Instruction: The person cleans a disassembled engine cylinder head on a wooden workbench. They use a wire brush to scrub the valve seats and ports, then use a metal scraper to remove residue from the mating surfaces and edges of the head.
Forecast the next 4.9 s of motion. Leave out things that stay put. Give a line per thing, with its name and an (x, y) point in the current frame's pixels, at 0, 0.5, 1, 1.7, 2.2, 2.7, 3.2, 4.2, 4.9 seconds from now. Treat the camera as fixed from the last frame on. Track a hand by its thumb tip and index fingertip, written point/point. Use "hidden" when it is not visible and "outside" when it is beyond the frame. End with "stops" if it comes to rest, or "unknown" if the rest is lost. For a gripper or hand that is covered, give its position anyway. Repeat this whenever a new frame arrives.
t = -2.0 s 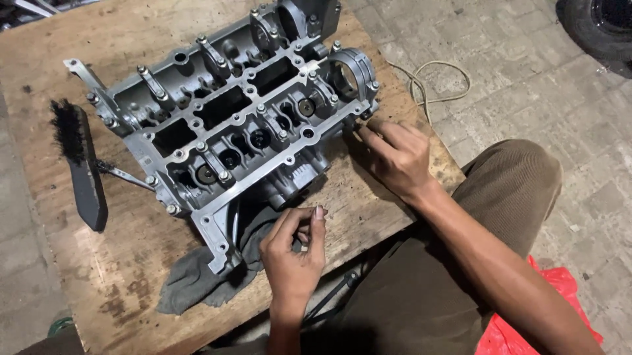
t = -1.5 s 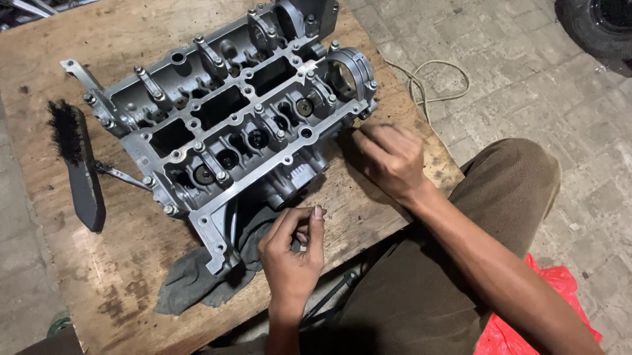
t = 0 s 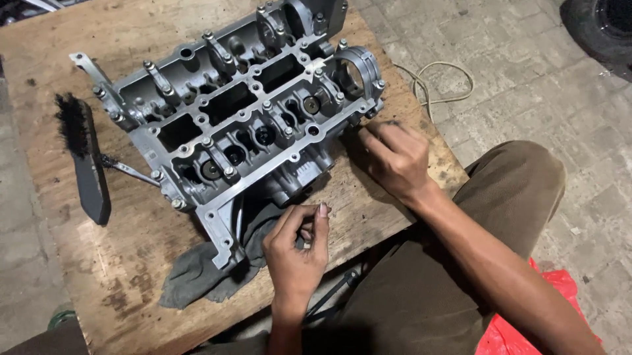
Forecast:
grey cloth rag: (214, 266) (214, 266) (214, 266) (216, 263) (226, 274) (238, 277) stops
flat metal scraper blade: hidden hidden hidden (353, 212) (298, 219) (261, 220) (256, 217) hidden hidden
left hand: (323, 213)/(326, 212) (332, 219)/(320, 197) (343, 238)/(337, 228) (283, 257)/(275, 252) (170, 272)/(167, 262) (212, 250)/(206, 244) (213, 249)/(209, 245) stops
right hand: (357, 135)/(360, 129) (373, 176)/(360, 161) (353, 246)/(352, 232) (357, 220)/(359, 209) (304, 230)/(309, 213) (283, 229)/(267, 213) (268, 221)/(259, 212) (266, 211)/(263, 205) (264, 207)/(259, 203)

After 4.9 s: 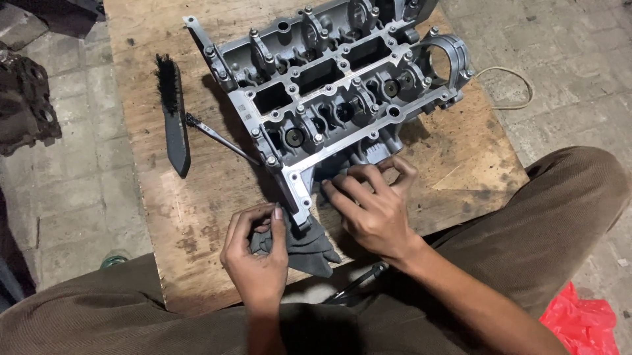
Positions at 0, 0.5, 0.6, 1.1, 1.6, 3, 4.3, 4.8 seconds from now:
flat metal scraper blade: hidden (324, 182) (327, 181) (359, 247) (361, 238) (344, 265) (443, 77) (461, 89)
left hand: (279, 216)/(276, 210) (278, 218)/(275, 212) (270, 217)/(261, 211) (282, 251)/(282, 250) (257, 244)/(247, 240) (327, 254)/(321, 253) (276, 109)/(267, 92) (289, 169)/(276, 134)
right hand: (326, 186)/(322, 181) (332, 187)/(326, 183) (334, 189)/(329, 182) (374, 256)/(379, 245) (373, 250)/(373, 233) (349, 265)/(350, 263) (455, 84)/(461, 74) (474, 105)/(482, 91)

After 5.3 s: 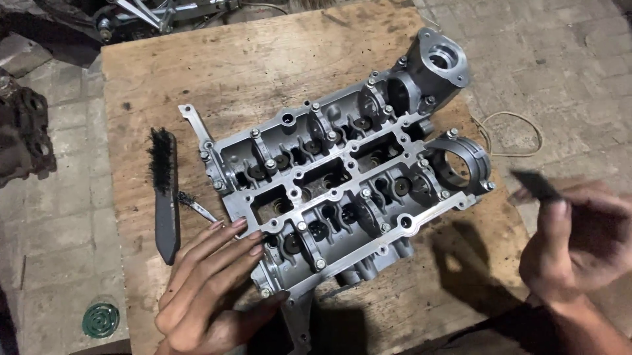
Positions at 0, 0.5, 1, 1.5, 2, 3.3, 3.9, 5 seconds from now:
flat metal scraper blade: (539, 188) (506, 168) (496, 165) (488, 166) (495, 166) (484, 168) stops
left hand: (290, 297)/(263, 258) (289, 295)/(258, 254) (293, 338)/(236, 249) (295, 343)/(245, 254) (249, 342)/(246, 300) (304, 327)/(280, 319) (304, 332)/(270, 320) (295, 321)/(274, 308)
right hand: (555, 206)/(576, 199) (517, 181)/(528, 176) (507, 176)/(516, 174) (503, 178)/(511, 177) (509, 177)/(516, 177) (498, 179)/(505, 178) stops

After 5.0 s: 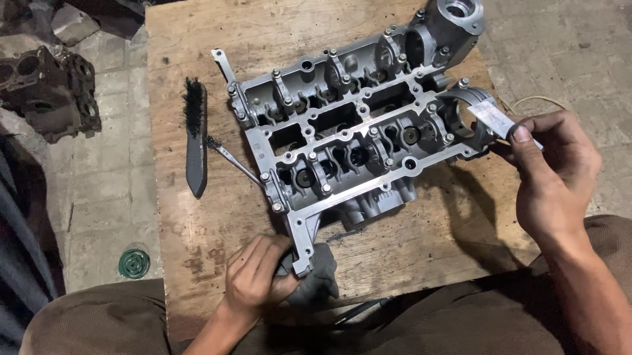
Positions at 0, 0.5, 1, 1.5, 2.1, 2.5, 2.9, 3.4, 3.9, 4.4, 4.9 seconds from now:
aluminium engine cylinder head: (344, 138) (347, 138) (352, 146) (366, 125) (359, 81) (367, 85) (359, 80) (367, 83) (384, 100) (377, 71) (383, 58)
flat metal scraper blade: (502, 122) (511, 123) (575, 101) (573, 36) (522, 58) (506, 84) (521, 85) (527, 84) (523, 100) (495, 87) (381, 148)
left hand: (305, 257)/(287, 243) (294, 261)/(292, 249) (304, 281)/(276, 259) (298, 245)/(268, 223) (270, 114)/(245, 120) (265, 116)/(244, 136) (248, 112)/(234, 136) (270, 131)/(246, 152) (311, 185)/(248, 106) (289, 118)/(291, 41) (272, 113)/(292, 34)
right hand: (518, 136)/(523, 134) (527, 134)/(532, 133) (586, 120)/(590, 121) (586, 63)/(588, 68) (535, 75)/(533, 79) (513, 99)/(516, 96) (525, 100)/(533, 92) (531, 100)/(538, 90) (526, 116)/(532, 107) (515, 93)/(510, 94) (435, 166)/(408, 129)

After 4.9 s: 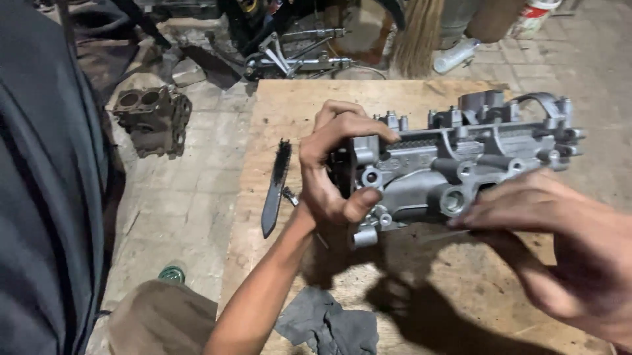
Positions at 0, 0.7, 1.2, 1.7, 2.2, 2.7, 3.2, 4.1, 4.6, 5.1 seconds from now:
aluminium engine cylinder head: (459, 163) (446, 155) (443, 154) (444, 156) (441, 159) (442, 158) (447, 153) (444, 156) stops
flat metal scraper blade: (449, 234) (376, 206) (374, 202) (369, 205) (372, 203) (378, 202) (376, 194) (377, 201) stops
left hand: (380, 200)/(394, 140) (374, 201)/(389, 141) (373, 205)/(389, 142) (375, 209)/(391, 147) (371, 210)/(389, 150) (370, 204)/(389, 148) (369, 210)/(391, 147) stops
right hand: (499, 259)/(477, 224) (435, 228)/(416, 214) (439, 229)/(420, 211) (440, 240)/(413, 219) (436, 239)/(408, 222) (431, 232)/(406, 215) (429, 234)/(410, 210) (433, 229)/(417, 209) (425, 233)/(407, 213) (418, 221)/(406, 224)

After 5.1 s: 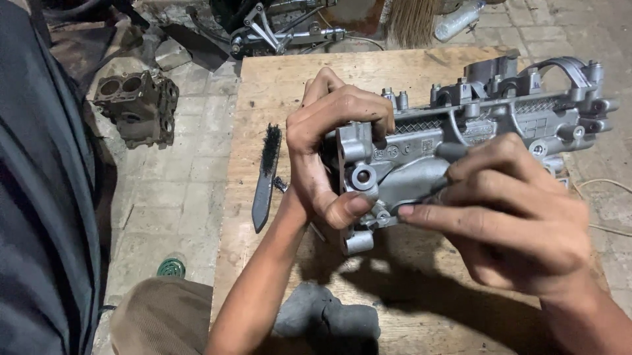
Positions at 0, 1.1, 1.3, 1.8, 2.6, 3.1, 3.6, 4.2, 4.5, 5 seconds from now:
aluminium engine cylinder head: (462, 144) (465, 144) (466, 143) (463, 148) (457, 161) (456, 167) (465, 167) (454, 163) (453, 165) (457, 171)
grey cloth rag: (327, 319) (327, 319) (327, 319) (327, 319) (327, 319) (327, 319) (343, 328) (384, 259) (371, 240) (405, 278)
flat metal scraper blade: (389, 221) (385, 237) (388, 232) (381, 236) (393, 264) (434, 304) (468, 298) (468, 298) (468, 298) hidden
left hand: (370, 214)/(394, 136) (372, 214)/(397, 135) (377, 213)/(400, 134) (373, 218)/(396, 138) (358, 217)/(395, 152) (362, 189)/(394, 155) (359, 194)/(396, 153) (358, 194)/(395, 155) (367, 201)/(397, 160) (382, 229)/(407, 178)
right hand: (428, 218)/(414, 221) (437, 244)/(424, 233) (444, 235)/(428, 227) (440, 228)/(429, 229) (417, 301)/(422, 242) (450, 320)/(453, 318) (365, 338)/(371, 329) (373, 248)/(380, 231) (367, 276)/(369, 255) (433, 284)/(444, 266)

